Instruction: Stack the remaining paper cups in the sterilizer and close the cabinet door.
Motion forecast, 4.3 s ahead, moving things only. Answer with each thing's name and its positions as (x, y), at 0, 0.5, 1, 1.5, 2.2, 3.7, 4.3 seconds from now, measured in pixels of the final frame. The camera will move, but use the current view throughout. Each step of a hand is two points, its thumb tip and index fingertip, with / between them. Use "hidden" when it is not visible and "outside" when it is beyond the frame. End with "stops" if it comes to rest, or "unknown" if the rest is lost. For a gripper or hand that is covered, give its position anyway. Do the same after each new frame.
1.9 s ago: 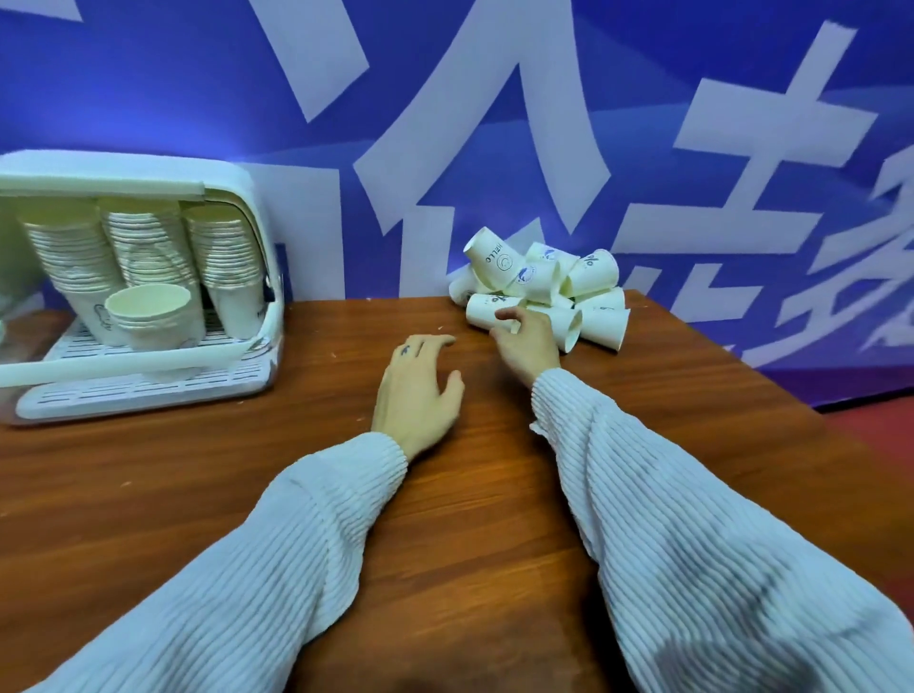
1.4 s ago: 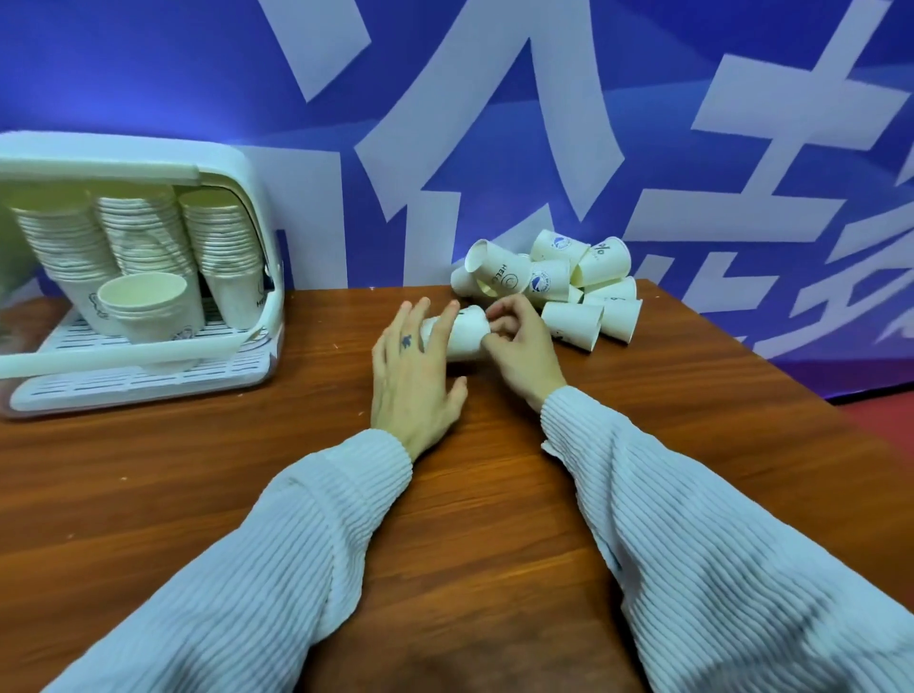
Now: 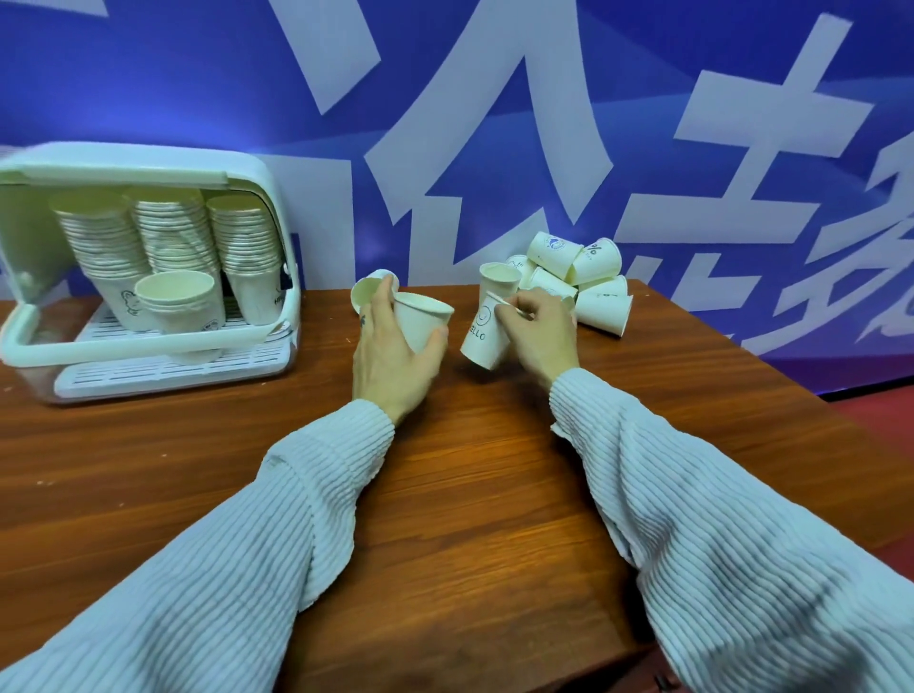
white paper cup: (418, 320) (130, 257) (15, 280) (133, 217) (173, 290) hidden hidden
white HELLO paper cup: (487, 332) (242, 224) (170, 297) hidden hidden hidden hidden
white paper cup: (373, 291) (373, 291) (373, 291) (373, 291) (340, 288) (374, 338) (10, 284)
paper cup with blue logo: (498, 281) (498, 281) (498, 281) (498, 281) (498, 281) (421, 278) (52, 232)
left hand: (442, 325)/(390, 273) (169, 264)/(74, 224) (61, 286)/outside (166, 234)/(93, 186) (223, 309)/(166, 244) (388, 325)/(352, 280) (63, 267)/outside
right hand: (503, 307)/(500, 323) (268, 224)/(264, 217) (170, 301)/(161, 303) (244, 274)/(228, 271) (338, 302)/(339, 290) (450, 267)/(449, 266) (179, 239)/(167, 236)

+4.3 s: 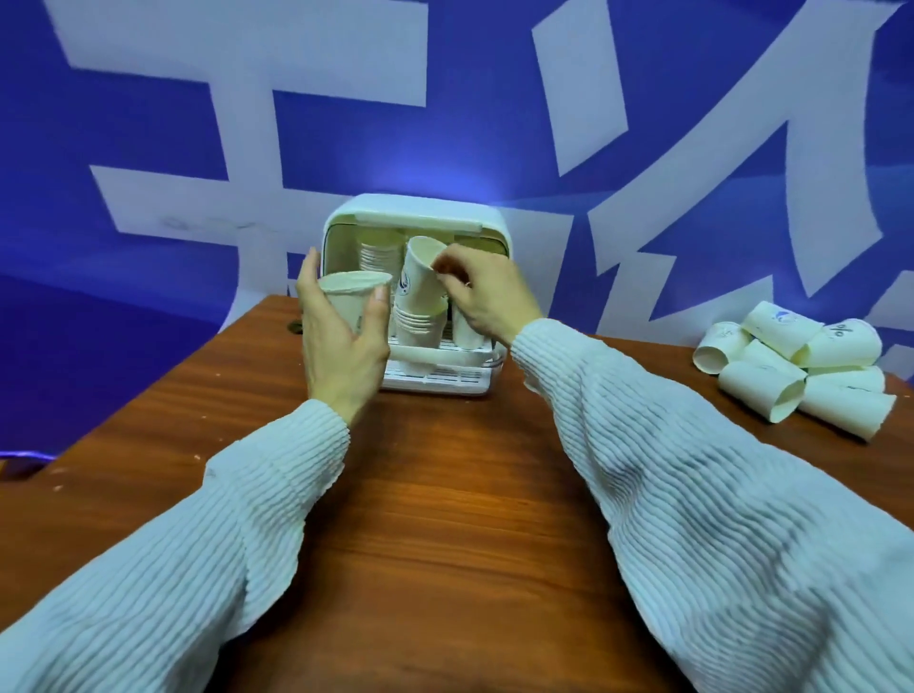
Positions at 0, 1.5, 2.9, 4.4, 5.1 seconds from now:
white paper cup: (353, 297) (418, 307) hidden hidden hidden
paper cup with round logo: (761, 389) (761, 389) (702, 423) (321, 286) (421, 288)
white paper cup: (848, 409) (848, 409) (837, 399) (401, 296) hidden
left hand: (382, 289)/(314, 252) (523, 348)/(544, 312) (722, 444)/(706, 373) (345, 277)/(278, 234) (438, 287)/(400, 265)
right hand: (443, 274)/(434, 270) (538, 340)/(531, 319) (827, 406)/(818, 397) (417, 299)/(399, 296) (467, 303)/(456, 294)

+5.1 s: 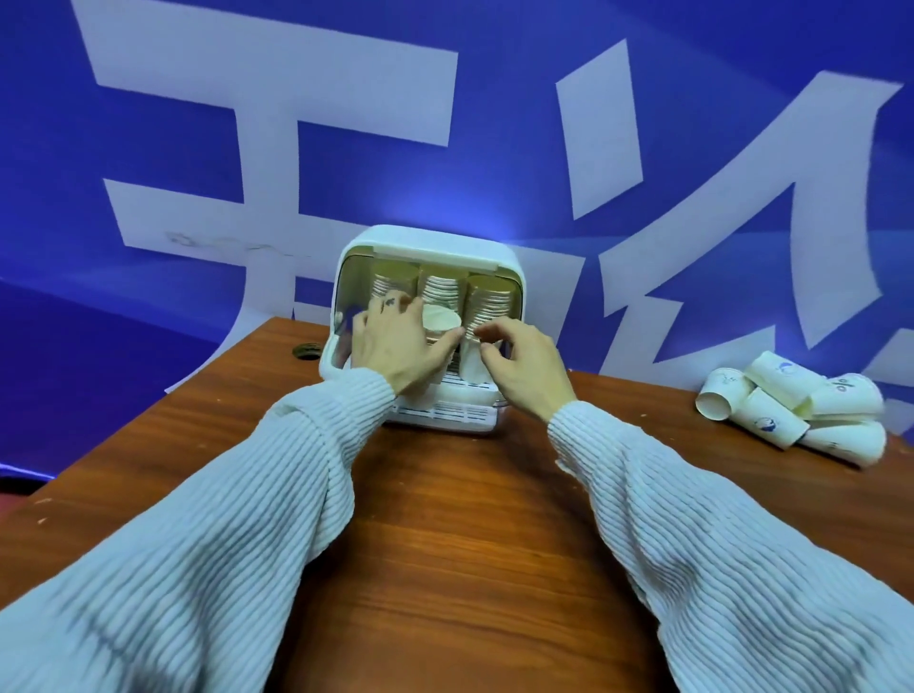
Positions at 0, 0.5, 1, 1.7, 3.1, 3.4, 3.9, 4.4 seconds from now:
paper cup with round logo: (440, 326) (416, 332) hidden hidden hidden hidden hidden hidden
paper cup with round logo: (770, 419) (770, 419) (770, 419) (749, 465) (698, 462) (611, 400) (406, 302) (369, 299)
paper cup with dark print: (844, 397) (844, 397) (844, 397) (844, 397) (771, 444) (671, 391) (494, 301) (418, 332)
left hand: (457, 325)/(418, 300) (531, 363)/(513, 314) (724, 431)/(694, 390) (729, 452)/(701, 410) (699, 453)/(705, 402) (612, 398)/(613, 354) (399, 308)/(393, 277) (343, 290)/(340, 268)
right hand: (486, 343)/(474, 333) (521, 366)/(506, 349) (727, 420)/(718, 405) (754, 415)/(760, 416) (826, 471)/(840, 463) (716, 416)/(725, 401) (525, 311)/(532, 292) (437, 335)/(413, 332)

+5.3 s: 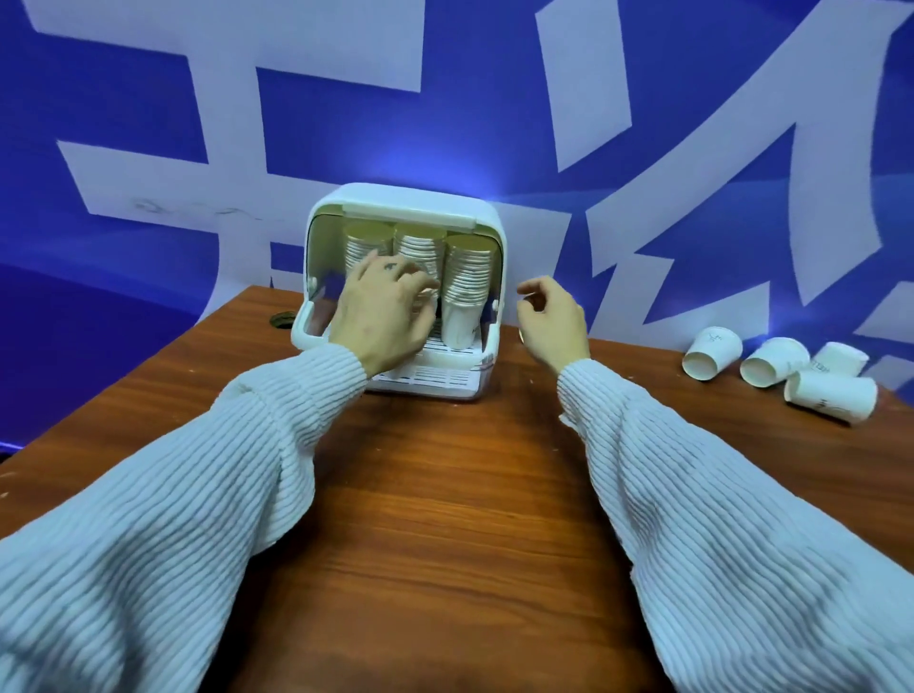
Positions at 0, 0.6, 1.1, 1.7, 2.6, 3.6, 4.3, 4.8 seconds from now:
paper cup with round logo: (421, 293) (399, 286) (399, 286) (399, 286) hidden hidden hidden hidden
white printed paper cup: (553, 334) (547, 334) (617, 377) (637, 408) (430, 269) (359, 198) (403, 282) (393, 279)
paper cup with line drawing: (711, 353) (711, 353) (711, 353) (698, 351) (540, 264) (393, 281) hidden hidden
left hand: (430, 300)/(432, 288) (518, 400)/(524, 390) (645, 409)/(614, 339) (660, 434)/(641, 356) (467, 265)/(413, 246) (384, 211)/(331, 156) (411, 273)/(382, 251) (620, 347)/(616, 314)
right hand: (525, 303)/(515, 293) (550, 342)/(563, 334) (684, 353)/(676, 356) (709, 337)/(725, 337) (568, 259)/(561, 256) (423, 276)/(406, 255) (473, 300)/(466, 282) (628, 349)/(619, 328)

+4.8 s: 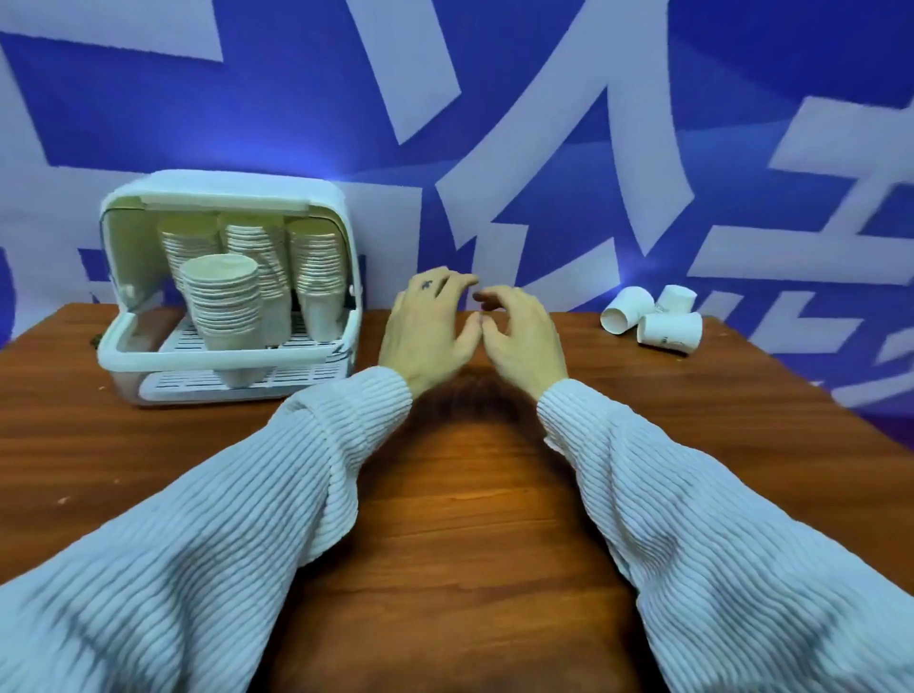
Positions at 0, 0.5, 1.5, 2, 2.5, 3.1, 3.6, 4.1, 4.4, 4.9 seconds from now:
white HELLO paper cup: (670, 332) (670, 332) (610, 366) (608, 358) (551, 312) (303, 234) (110, 234) (170, 197) (201, 210) (239, 284)
white HELLO paper cup: (627, 310) (627, 310) (627, 310) (628, 315) (612, 298) (383, 237) (206, 235) (228, 262) hidden hidden
left hand: (475, 317)/(471, 285) (649, 376)/(629, 342) (643, 377)/(612, 334) (641, 366)/(611, 324) (588, 319)/(549, 295) (322, 243)/(274, 216) (133, 233)/(54, 202) (196, 218)/(98, 146) (218, 237)/(156, 176) (238, 291)/(206, 249)
right hand: (488, 318)/(478, 299) (681, 343)/(676, 328) (659, 298)/(654, 287) (644, 313)/(651, 296) (631, 297)/(635, 294) (410, 236)/(415, 240) (222, 236)/(220, 234) (244, 280)/(238, 273) (248, 287)/(244, 285) (256, 296)/(253, 261)

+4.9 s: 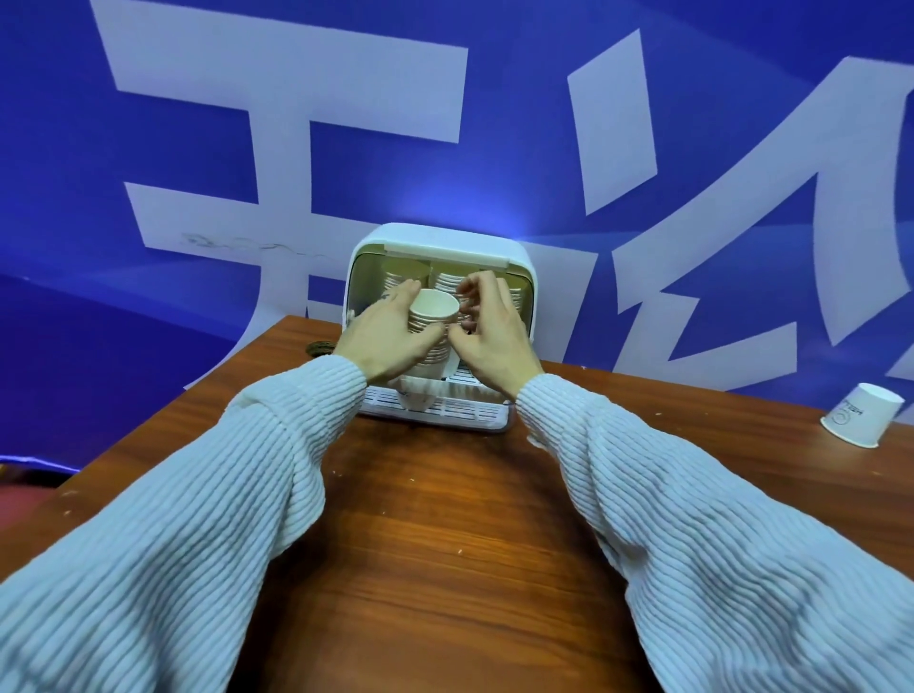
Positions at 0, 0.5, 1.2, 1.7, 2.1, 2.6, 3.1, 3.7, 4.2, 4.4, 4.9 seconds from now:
white HELLO paper cup: (433, 313) (417, 298) (417, 298) (417, 298) (417, 298) (417, 298) (417, 298) hidden hidden hidden hidden
white smiley paper cup: (863, 414) (863, 414) (863, 414) (852, 404) (828, 406) (755, 396) (568, 312) (438, 252) (423, 245) (430, 265) (424, 289)
left hand: (444, 321)/(415, 281) (524, 324)/(518, 288) (836, 450)/(820, 414) (833, 441)/(801, 410) (838, 446)/(801, 403) (786, 425)/(749, 370) (612, 322)/(567, 279) (385, 255)/(388, 239) (421, 314)/(394, 286) (429, 322)/(391, 272) (443, 339)/(406, 267)
right hand: (454, 327)/(458, 297) (529, 327)/(529, 307) (855, 426)/(852, 397) (856, 409)/(889, 379) (856, 395)/(876, 390) (810, 398)/(798, 400) (601, 341)/(623, 284) (434, 266)/(451, 249) (432, 254)/(447, 261) (438, 263)/(457, 271) (439, 279)/(444, 261)

